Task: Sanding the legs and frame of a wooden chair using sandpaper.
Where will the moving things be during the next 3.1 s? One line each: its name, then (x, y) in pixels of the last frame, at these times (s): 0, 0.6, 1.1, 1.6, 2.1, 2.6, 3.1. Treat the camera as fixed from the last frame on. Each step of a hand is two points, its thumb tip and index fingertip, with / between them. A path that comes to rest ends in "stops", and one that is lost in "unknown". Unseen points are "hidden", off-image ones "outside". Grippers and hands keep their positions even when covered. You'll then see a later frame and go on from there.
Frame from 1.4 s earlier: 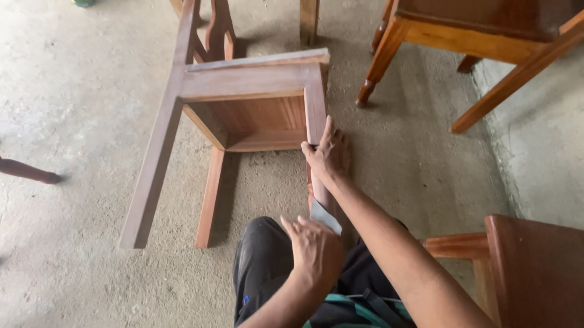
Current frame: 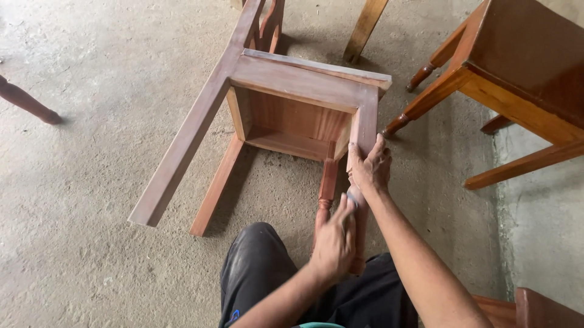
gray sandpaper piece: (352, 198) (352, 206) (354, 208) (359, 187) (357, 219) (330, 254) (331, 239)
left hand: (348, 219)/(352, 200) (349, 225)/(351, 205) (356, 234)/(354, 206) (360, 229)/(356, 195) (353, 258)/(356, 222) (330, 246)/(349, 259) (340, 246)/(340, 253)
right hand: (352, 146)/(383, 133) (352, 140)/(379, 134) (351, 137)/(377, 138) (352, 137)/(378, 137) (350, 139)/(374, 140) stops

